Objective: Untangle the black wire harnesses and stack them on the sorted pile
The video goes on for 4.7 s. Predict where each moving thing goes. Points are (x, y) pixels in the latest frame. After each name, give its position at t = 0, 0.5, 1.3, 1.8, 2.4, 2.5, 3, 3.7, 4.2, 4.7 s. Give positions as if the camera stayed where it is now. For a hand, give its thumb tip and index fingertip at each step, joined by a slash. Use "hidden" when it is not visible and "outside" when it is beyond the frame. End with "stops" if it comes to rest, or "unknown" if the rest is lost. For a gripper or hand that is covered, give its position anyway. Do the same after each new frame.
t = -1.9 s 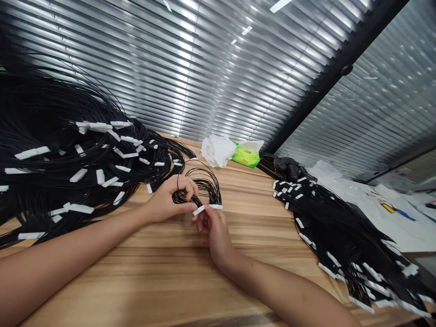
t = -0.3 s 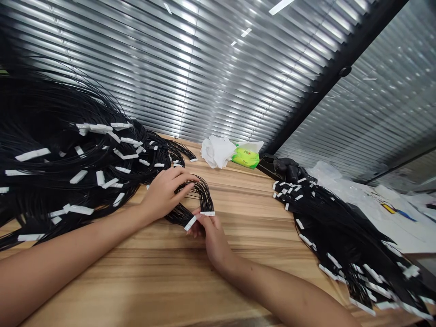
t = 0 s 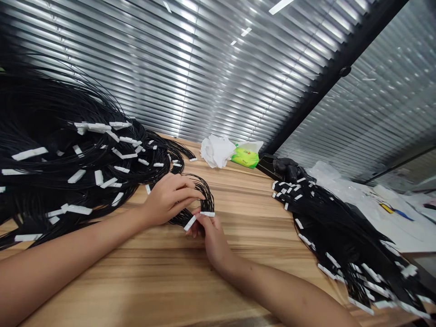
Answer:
left hand: (194, 195)/(202, 196) (193, 194)/(201, 186) (189, 200)/(196, 203) (190, 197)/(192, 198) (184, 186)/(191, 183) (184, 188)/(193, 184) (181, 168)/(182, 160) (189, 178)/(194, 161) (185, 180)/(189, 173) (192, 193)/(190, 182)

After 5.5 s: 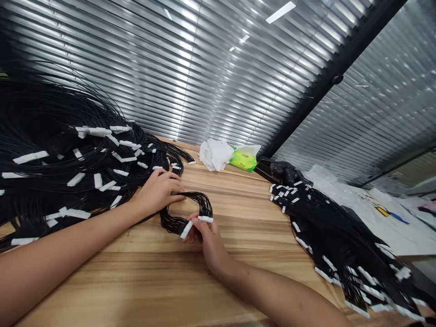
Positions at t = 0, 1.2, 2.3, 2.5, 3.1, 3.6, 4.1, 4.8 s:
black wire harness bundle with white connectors: (187, 209) (161, 182) (195, 179) (193, 178) (199, 180) (187, 176) (186, 186) (199, 186)
left hand: (188, 196)/(185, 197) (164, 149)/(152, 145) (188, 195)/(187, 196) (186, 195)/(193, 187) (193, 201)/(189, 192) (192, 204)/(188, 186) (195, 215)/(196, 198) (188, 193)/(193, 186)
right hand: (192, 214)/(187, 223) (163, 205)/(156, 215) (195, 189)/(181, 202) (193, 189)/(181, 203) (204, 190)/(207, 186) (190, 194)/(193, 193) (188, 195)/(190, 190) (188, 195)/(183, 216)

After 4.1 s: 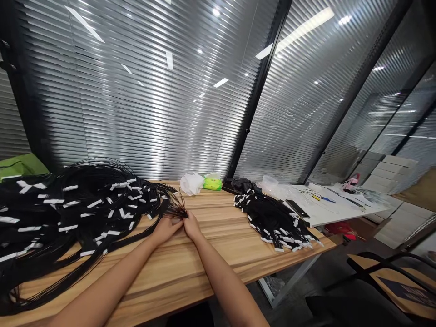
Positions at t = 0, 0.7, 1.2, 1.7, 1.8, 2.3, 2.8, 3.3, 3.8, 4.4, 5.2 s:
black wire harness bundle with white connectors: (176, 206) (183, 204) (185, 204) (181, 209) (179, 208) (169, 205) (172, 205) (171, 205) (171, 205) (174, 205) (178, 204)
left hand: (184, 220)/(183, 211) (178, 208)/(180, 206) (182, 217)/(182, 220) (182, 219)/(189, 221) (182, 218)/(189, 219) (174, 215)/(180, 206) (173, 216)/(181, 206) (172, 215)/(182, 205) (173, 215)/(182, 205) (174, 218)/(185, 208) (175, 217)/(186, 212)
right hand: (178, 212)/(179, 210) (178, 211)/(177, 223) (183, 214)/(175, 226) (177, 225)/(166, 237) (175, 222)/(164, 235) (174, 214)/(173, 219) (178, 214)/(175, 219) (176, 213)/(175, 219) (175, 212)/(174, 220) (174, 215)/(170, 216) (172, 216)/(180, 226)

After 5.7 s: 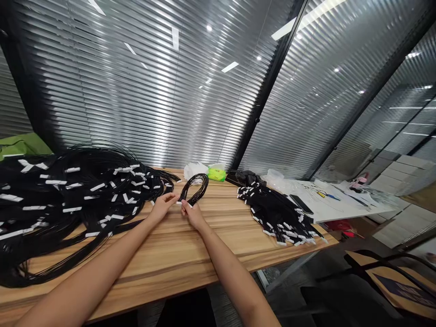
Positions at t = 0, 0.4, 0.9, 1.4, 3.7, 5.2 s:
left hand: (180, 197)/(179, 197) (179, 195)/(178, 199) (182, 207)/(181, 207) (167, 191)/(170, 188) unknown

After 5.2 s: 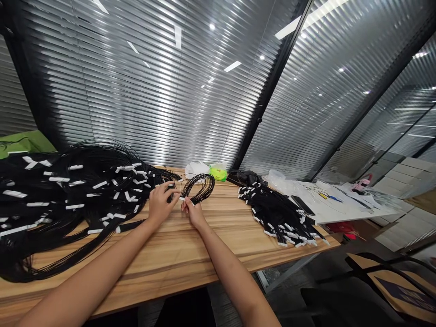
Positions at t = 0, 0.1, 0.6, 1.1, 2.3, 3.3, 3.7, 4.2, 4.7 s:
black wire harness bundle with white connectors: (198, 188) (198, 188) (191, 188) (190, 189) (195, 188) (183, 192) (184, 190) (193, 188) (199, 188)
left hand: (178, 193)/(179, 193) (181, 196)/(183, 196) (181, 197)/(181, 200) (179, 196)/(178, 200) (178, 192)/(179, 195) (179, 200)/(177, 203) (177, 196)/(178, 200) (184, 205)/(185, 206) (185, 212)/(186, 211)

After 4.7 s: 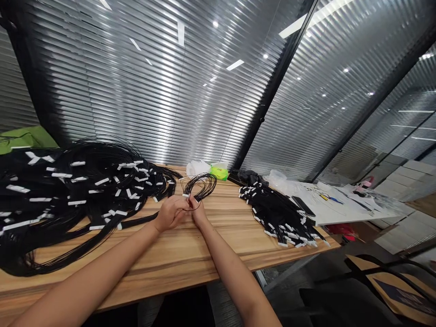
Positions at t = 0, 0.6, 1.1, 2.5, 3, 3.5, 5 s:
black wire harness bundle with white connectors: (200, 186) (192, 187) (196, 187) (154, 138) (96, 152) hidden hidden
left hand: (186, 210)/(187, 209) (157, 181)/(158, 181) (174, 187)/(171, 181) (172, 193)/(174, 188) unknown
right hand: (189, 192)/(187, 202) (181, 199)/(180, 209) (186, 194)/(185, 205) (151, 152)/(149, 162) (99, 160)/(104, 153) (149, 163)/(150, 163) (294, 207)/(299, 205)

